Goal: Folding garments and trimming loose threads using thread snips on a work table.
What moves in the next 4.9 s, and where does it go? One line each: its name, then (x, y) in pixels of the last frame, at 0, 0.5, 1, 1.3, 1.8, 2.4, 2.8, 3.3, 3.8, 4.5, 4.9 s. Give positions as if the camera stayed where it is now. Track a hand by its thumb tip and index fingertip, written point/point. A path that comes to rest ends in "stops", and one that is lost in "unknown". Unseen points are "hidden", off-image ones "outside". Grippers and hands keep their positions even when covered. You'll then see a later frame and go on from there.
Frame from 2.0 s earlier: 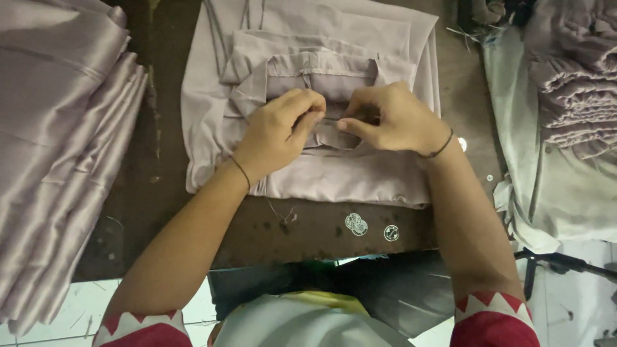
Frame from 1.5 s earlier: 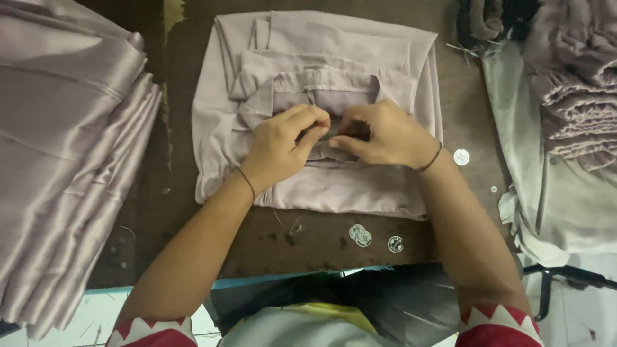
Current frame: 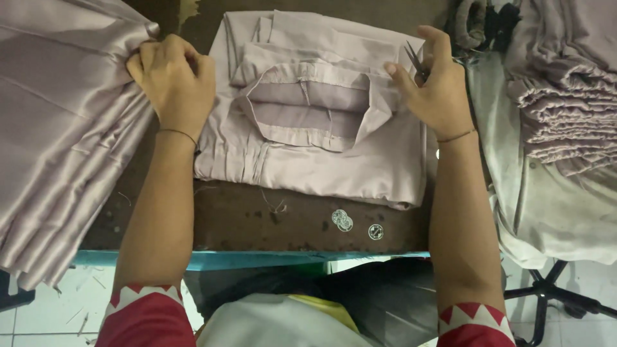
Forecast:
small black thread snips: (418, 66) (389, 103) (403, 108) (416, 81) (429, 56) (429, 122) (382, 202) (310, 175) (297, 128) (454, 199) (454, 190)
left hand: (192, 61)/(192, 62) (275, 112)/(262, 85) (232, 82)/(239, 79) (222, 73)/(232, 74) (248, 77)/(248, 47) (243, 189)/(229, 145) (257, 188)/(261, 171) (247, 174)/(246, 174) (50, 288)/(84, 275) (225, 194)/(202, 149) (231, 187)/(227, 152)
right hand: (387, 65)/(419, 34) (362, 114)/(353, 102) (385, 115)/(409, 135) (392, 81)/(412, 110) (412, 52)/(403, 53) (404, 121)/(403, 121) (366, 217)/(366, 184) (287, 188)/(280, 157) (297, 138)/(285, 128) (435, 190)/(445, 170) (449, 181)/(453, 192)

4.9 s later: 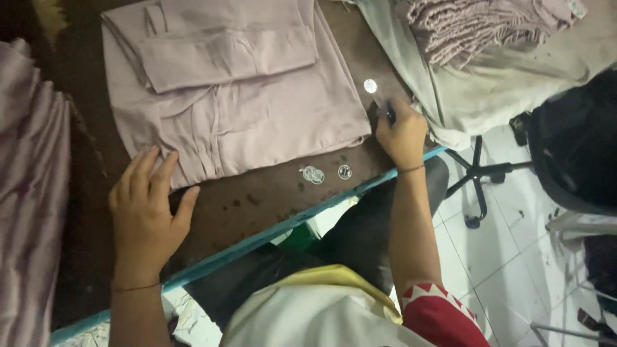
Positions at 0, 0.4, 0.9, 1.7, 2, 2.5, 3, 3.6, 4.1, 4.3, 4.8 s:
mauve satin trousers: (236, 82) (236, 82) (246, 85) (242, 64) (229, 64) (230, 72) (241, 72) (248, 76) (237, 65) (235, 68) (233, 60)
small black thread snips: (388, 112) (384, 117) (376, 140) (335, 34) (311, 9) (257, 81) (249, 123) (282, 80) (300, 97) (301, 96) (273, 100)
left hand: (193, 189)/(174, 155) (187, 186)/(175, 157) (185, 188)/(183, 165) (170, 55)/(154, 39) (212, 78)/(205, 84) (213, 129)/(206, 130) (176, 91)/(175, 99) (184, 258)/(191, 259) (261, 122)/(264, 115) (255, 115)/(251, 113) (245, 91)/(247, 89)
right hand: (381, 106)/(387, 114) (384, 120)/(381, 105) (369, 142)/(358, 123) (330, 41)/(332, 42) outside (243, 86)/(220, 80) (245, 135)/(240, 122) (260, 92)/(261, 90) (293, 117)/(290, 116) (294, 117)/(291, 114) (267, 113)/(261, 103)

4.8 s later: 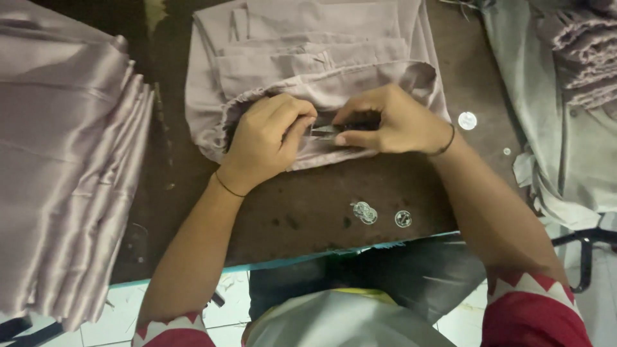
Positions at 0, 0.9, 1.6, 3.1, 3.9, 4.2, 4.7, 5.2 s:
mauve satin trousers: (313, 75) (314, 72) (311, 76) (304, 84) (306, 88) (313, 97) (313, 105) (308, 105)
small black thread snips: (345, 127) (339, 130) (342, 125) (412, 83) (430, 74) (470, 128) (478, 191) (473, 169)
left hand: (316, 116)/(319, 114) (289, 104)/(293, 108) (291, 106)/(294, 107) (151, 298)/(160, 338) (240, 154)/(213, 136) (214, 190)/(204, 174) (216, 217)/(220, 182) (219, 203)/(212, 203)
right hand: (335, 140)/(331, 128) (329, 145)/(326, 134) (328, 138)/(326, 127) (416, 63)/(412, 57) (403, 101)/(414, 58) (458, 151)/(445, 101) (465, 197)/(459, 149) (463, 183)/(434, 155)

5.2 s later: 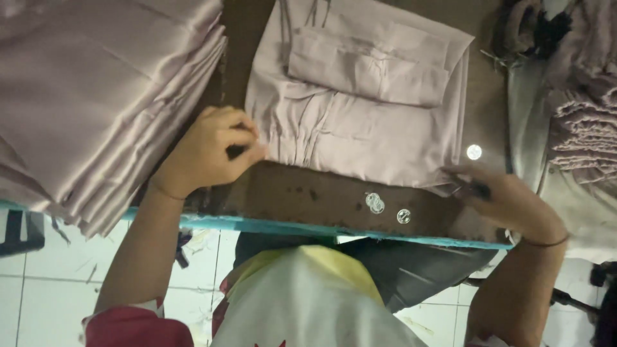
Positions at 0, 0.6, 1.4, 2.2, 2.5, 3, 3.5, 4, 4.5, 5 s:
mauve satin trousers: (357, 96) (360, 94) (353, 107) (360, 94) (367, 86) (367, 69) (364, 96) (368, 70) (367, 63) (382, 78)
small black thread snips: (470, 187) (420, 164) (490, 212) (475, 210) (484, 193) (503, 150) (478, 199) (479, 119) (479, 124) (483, 194)
left hand: (265, 155)/(255, 153) (256, 129)/(257, 123) (245, 168)/(241, 170) (221, 169)/(231, 138) (277, 123)/(282, 121) (269, 83)/(265, 90) (253, 163)/(275, 131) (279, 67)/(271, 47) (401, 130)/(412, 118) (274, 102)/(266, 26)
right hand: (459, 196)/(443, 168) (407, 165)/(407, 138) (477, 199)/(472, 182) (465, 214)/(464, 177) (466, 182)/(461, 179) (479, 150)/(485, 162) (455, 214)/(440, 179) (459, 115)/(471, 129) (459, 118)/(467, 122) (466, 194)/(464, 191)

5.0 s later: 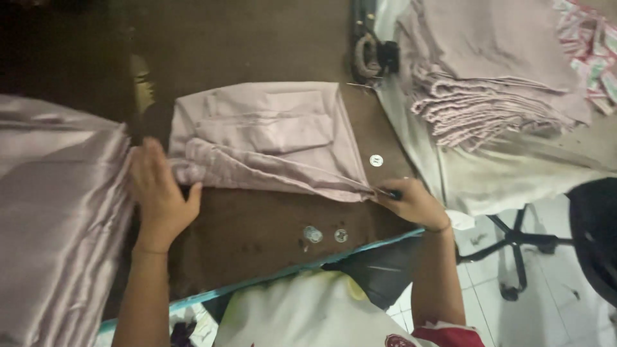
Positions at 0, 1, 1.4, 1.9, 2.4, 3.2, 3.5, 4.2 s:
mauve satin trousers: (267, 140) (262, 152) (266, 150) (261, 149) (266, 152) (269, 153) (266, 157) (283, 206)
small black thread snips: (388, 193) (324, 126) (321, 122) (359, 151) (321, 115) (341, 167) (325, 87) (391, 203)
left hand: (196, 186)/(158, 142) (184, 240)/(188, 229) (221, 145)/(211, 106) (213, 212)/(213, 198) (233, 111)/(235, 108) (242, 237)/(234, 209) (227, 230)/(236, 212) (233, 236)/(211, 238)
right hand: (375, 198)/(374, 196) (312, 138)/(332, 130) (312, 134)/(328, 128) (337, 164)/(348, 162) (322, 117)/(325, 123) (329, 178)/(332, 174) (317, 97)/(332, 94) (376, 205)/(386, 210)

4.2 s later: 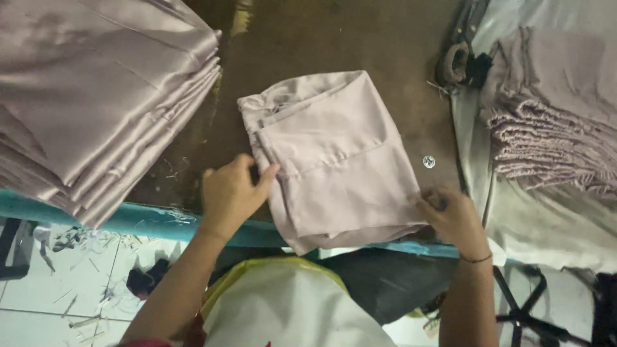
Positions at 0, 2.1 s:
mauve satin trousers: (330, 162) (81, 32)
small black thread snips: (434, 201) outside
left hand: (274, 169)/(250, 166) outside
right hand: (418, 198)/(425, 208) outside

